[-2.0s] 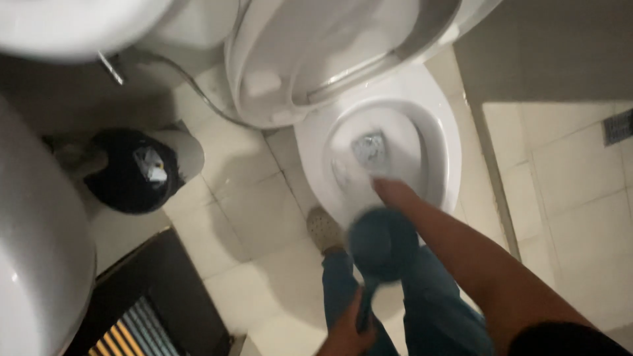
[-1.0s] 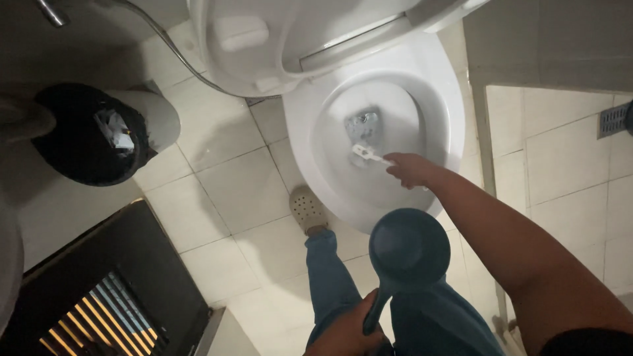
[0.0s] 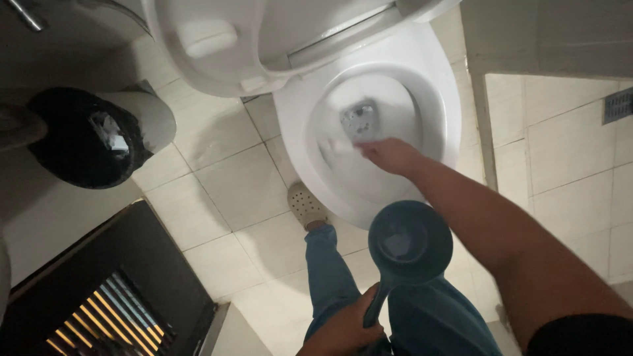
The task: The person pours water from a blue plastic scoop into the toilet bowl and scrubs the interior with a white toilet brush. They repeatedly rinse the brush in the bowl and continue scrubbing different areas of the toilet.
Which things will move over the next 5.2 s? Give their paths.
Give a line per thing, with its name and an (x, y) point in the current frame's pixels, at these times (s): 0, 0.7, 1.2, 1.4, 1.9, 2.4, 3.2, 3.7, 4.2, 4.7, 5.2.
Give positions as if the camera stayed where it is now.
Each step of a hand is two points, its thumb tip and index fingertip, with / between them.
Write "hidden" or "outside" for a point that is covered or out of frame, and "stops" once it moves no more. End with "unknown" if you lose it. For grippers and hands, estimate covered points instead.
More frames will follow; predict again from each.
blue plastic water scoop: (408, 247) (402, 246) (402, 246) (403, 245) (400, 245) (397, 247) (385, 250) (394, 283) outside (392, 271) (376, 215)
white toilet brush: (350, 146) (355, 155) (365, 162) (357, 125) (354, 127) (360, 142) (379, 154) (413, 156) (526, 188) (511, 175) (450, 113)
left hand: (391, 324)/(390, 282) (381, 322)/(384, 278) (378, 328)/(384, 279) (380, 326)/(381, 278) (376, 329)/(379, 279) (375, 329)/(375, 281) (367, 343)/(368, 287) outside/(363, 323) outside outside/(390, 343) (396, 286)/(396, 286)
right hand: (365, 152)/(358, 146) (373, 155)/(367, 151) (376, 158)/(373, 153) (367, 136)/(361, 128) (367, 135)/(364, 127) (374, 145)/(372, 139) (394, 167)/(391, 152) (440, 181)/(432, 159) (564, 227)/(544, 193) (560, 205)/(528, 169) (481, 141)/(477, 117)

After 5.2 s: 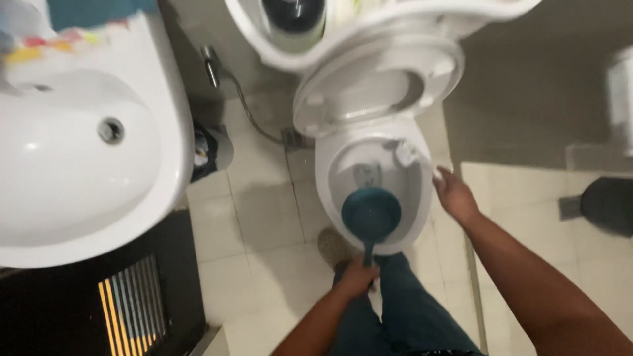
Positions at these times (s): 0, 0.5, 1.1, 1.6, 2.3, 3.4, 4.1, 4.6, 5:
blue plastic water scoop: (371, 218) (362, 188) (378, 216) (367, 208) (321, 179) (312, 170) (325, 164) stops
white toilet brush: (420, 162) (407, 169) (375, 166) (394, 186) (379, 222) (362, 220) (370, 221) (359, 208) (358, 194)
left hand: (378, 267)/(378, 269) (370, 222)/(368, 223) (373, 262)/(370, 248) (355, 256)/(350, 243) (326, 228)/(317, 219) (319, 212)/(312, 210) (323, 210)/(316, 206) stops
right hand: (435, 178)/(436, 168) (414, 187)/(417, 177) (387, 169)/(384, 167) (394, 195)/(404, 202) (387, 223)/(390, 222) (382, 232)/(375, 224) (387, 235)/(380, 226) (370, 210)/(370, 225) (367, 200)/(369, 214)

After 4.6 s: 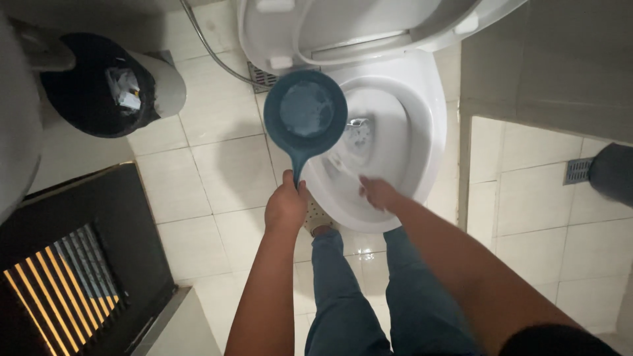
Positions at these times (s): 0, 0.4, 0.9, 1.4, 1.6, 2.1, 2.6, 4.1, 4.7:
blue plastic water scoop: (305, 118) (305, 114) (305, 115) (305, 116) (304, 116) (304, 117) (302, 117) (337, 137) (320, 137)
white toilet brush: (348, 172) (349, 154) (348, 155) (352, 172) (345, 171) (345, 174) (337, 174) (367, 163) (365, 153)
left hand: (303, 182)/(291, 174) (303, 181)/(293, 175) (302, 181)/(291, 174) (304, 182)/(293, 175) (304, 182)/(292, 175) (301, 182)/(290, 176) (301, 184)/(290, 178) (315, 214)/(302, 186) (314, 206)/(304, 187)
right hand: (362, 176)/(361, 194) (359, 163)/(360, 181) (360, 165)/(362, 185) (363, 176)/(367, 195) (362, 176)/(365, 197) (363, 185)/(362, 208) (348, 184)/(348, 202) (371, 170)/(366, 173) (370, 168)/(373, 168)

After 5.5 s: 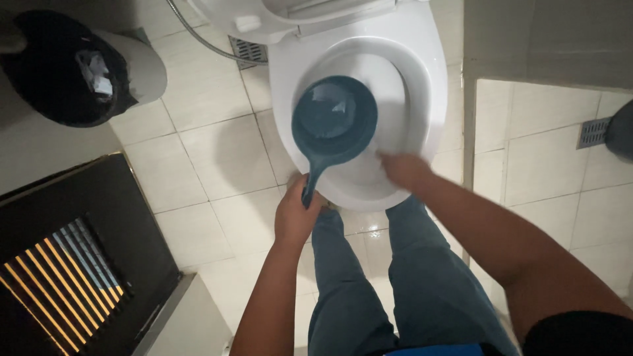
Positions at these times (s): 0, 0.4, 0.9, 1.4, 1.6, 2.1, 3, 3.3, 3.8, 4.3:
blue plastic water scoop: (332, 124) (331, 113) (377, 168) (378, 164) (372, 173) (364, 174) (362, 208) (368, 209) (374, 196) (376, 197)
white toilet brush: (376, 150) (393, 160) (389, 90) (363, 87) (379, 77) (361, 96) (350, 122) (363, 123) (365, 55) (380, 94)
left hand: (319, 191)/(308, 173) (321, 187)/(310, 169) (342, 219)/(342, 203) (345, 218)/(346, 202) (342, 223)/(340, 208) (338, 233)/(330, 219) (333, 266)/(323, 267) (337, 266)/(329, 268) (348, 258)/(340, 260) (354, 258)/(346, 263)
right hand: (385, 163)/(383, 156) (408, 162)/(407, 161) (416, 113)/(399, 101) (387, 100)/(374, 96) (402, 96)/(397, 94) (382, 104)/(384, 107) (359, 135)/(360, 128) (381, 140)/(379, 138) (395, 66)/(395, 65) (388, 122)/(394, 127)

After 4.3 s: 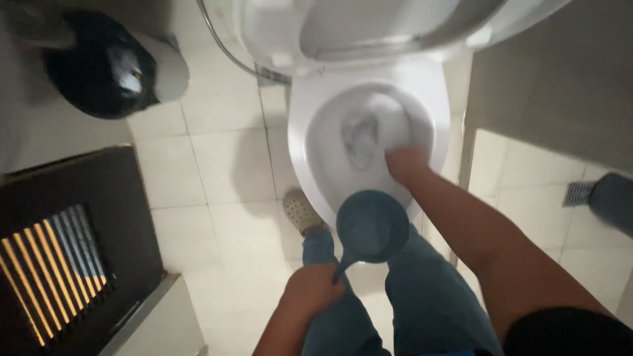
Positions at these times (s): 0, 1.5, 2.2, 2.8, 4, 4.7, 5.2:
blue plastic water scoop: (371, 229) hidden (208, 277) (348, 183) (364, 205) (366, 211) (354, 217)
white toilet brush: (386, 133) hidden (413, 153) (473, 180) (460, 194) (444, 217) (434, 206)
left hand: (343, 283)/(335, 287) outside outside (219, 177)/(223, 122) outside outside outside

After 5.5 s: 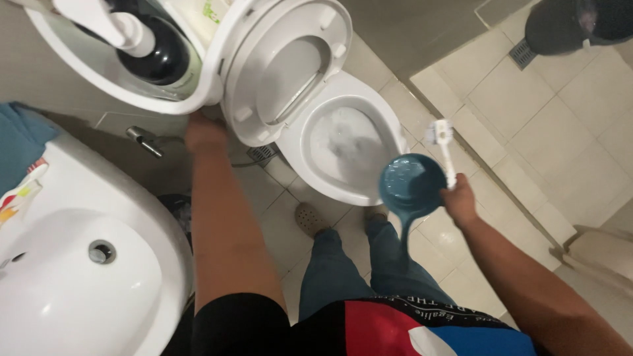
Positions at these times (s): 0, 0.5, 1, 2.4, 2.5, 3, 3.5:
blue plastic water scoop: (411, 190) (442, 187) (437, 188) (387, 176) (385, 176) (399, 179) (452, 130)
white toilet brush: (446, 153) (478, 154) (471, 154) (411, 126) (409, 128) (425, 128) (463, 72)
white toilet seat and lid: (289, 71) (289, 71) (289, 71) (291, 68) (290, 68) (333, 111) (342, 145)
left hand: (214, 121)/(201, 114) (217, 121)/(200, 115) (219, 121)/(199, 121) (282, 88)/(256, 48) (281, 77)/(255, 33) (351, 143)/(334, 113) (394, 216)/(400, 191)
right hand: (442, 193)/(449, 182) (469, 192)/(476, 185) (468, 192)/(472, 183) (421, 170)/(421, 159) (419, 171)/(418, 160) (434, 173)/(437, 159) (482, 123)/(488, 108)

